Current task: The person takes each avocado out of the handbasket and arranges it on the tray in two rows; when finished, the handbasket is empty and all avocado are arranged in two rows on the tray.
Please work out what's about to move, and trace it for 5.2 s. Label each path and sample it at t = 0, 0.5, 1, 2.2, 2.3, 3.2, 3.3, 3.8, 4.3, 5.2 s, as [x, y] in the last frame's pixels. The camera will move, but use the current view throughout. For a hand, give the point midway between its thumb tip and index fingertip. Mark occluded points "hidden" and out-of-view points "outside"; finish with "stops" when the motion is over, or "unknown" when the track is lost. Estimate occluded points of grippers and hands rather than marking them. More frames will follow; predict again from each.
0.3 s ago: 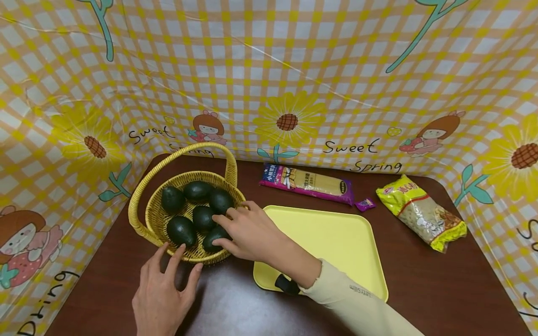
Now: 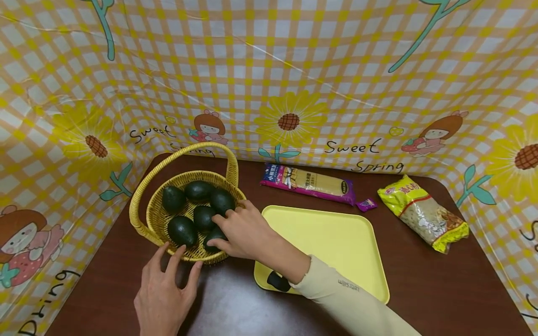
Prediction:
dark green avocado: [215, 240] [214, 239] [213, 239] [211, 237] [211, 237] [218, 228] [219, 227] [234, 219] [250, 216] [272, 218]
right hand: [228, 230] [230, 235] [229, 239] [224, 233] [225, 233] [229, 224] [230, 224] [244, 217] [259, 215] [281, 218]

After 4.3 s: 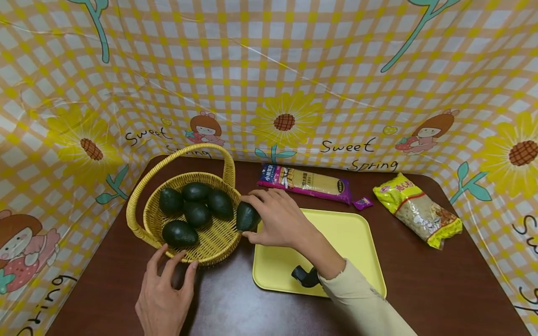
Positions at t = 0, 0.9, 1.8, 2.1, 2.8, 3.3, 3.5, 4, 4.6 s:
dark green avocado: [247, 217] [269, 218] [272, 222] [272, 222] [273, 222] [275, 221] [313, 222] stops
right hand: [257, 216] [278, 217] [282, 221] [281, 222] [282, 222] [279, 220] [277, 220] [267, 214] [250, 211]

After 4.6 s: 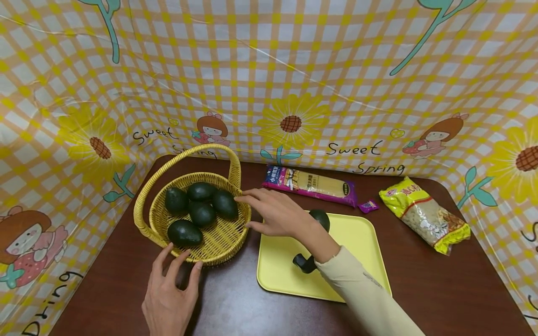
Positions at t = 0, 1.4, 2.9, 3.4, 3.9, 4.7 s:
dark green avocado: [225, 205] [224, 205] [224, 209] [224, 209] [226, 208] [240, 201]
right hand: [255, 212] [236, 208] [237, 211] [236, 212] [237, 207] [251, 203]

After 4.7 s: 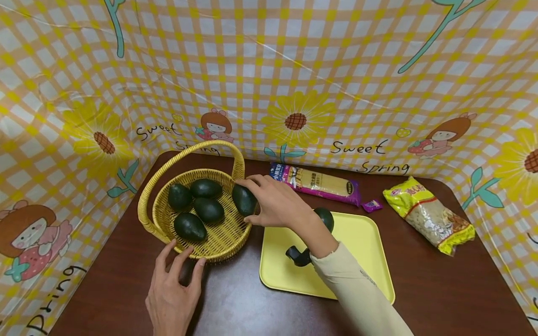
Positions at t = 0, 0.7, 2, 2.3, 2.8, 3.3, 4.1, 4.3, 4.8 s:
dark green avocado: [244, 199] [266, 200] [277, 216] stops
right hand: [255, 200] [277, 203] [289, 216] [289, 217] [290, 219] [290, 219] [285, 214] [281, 210] [263, 209]

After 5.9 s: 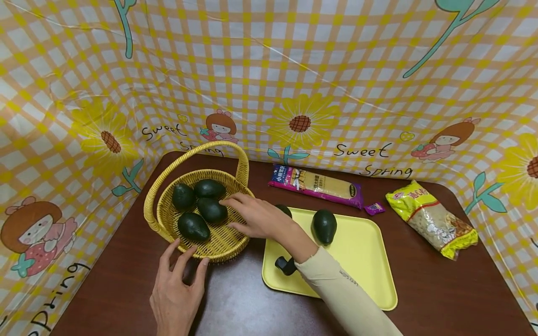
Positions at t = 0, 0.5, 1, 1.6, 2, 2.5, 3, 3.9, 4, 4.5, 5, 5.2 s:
dark green avocado: [213, 211] [213, 211] [212, 211] [211, 211] [211, 213] [215, 216] [217, 217] [225, 210] [228, 210] [239, 207] [258, 203] [266, 203]
right hand: [240, 214] [234, 213] [228, 212] [221, 212] [222, 213] [226, 217] [227, 219] [234, 213] [237, 213] [246, 209] [264, 205] [272, 204]

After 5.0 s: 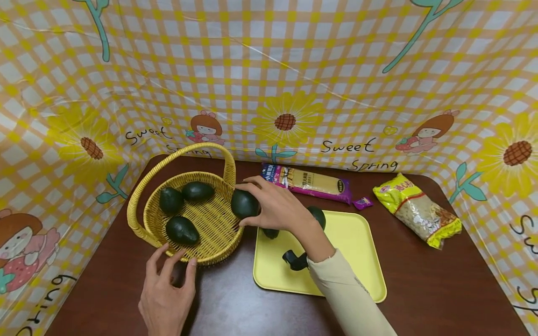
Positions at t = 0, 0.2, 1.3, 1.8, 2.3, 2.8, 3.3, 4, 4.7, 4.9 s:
dark green avocado: [245, 203] [254, 203] [305, 202] [327, 208] [340, 215] [344, 223] stops
right hand: [252, 205] [260, 204] [314, 203] [335, 207] [349, 213] [353, 221] [354, 224] [349, 218] [311, 217] [299, 219]

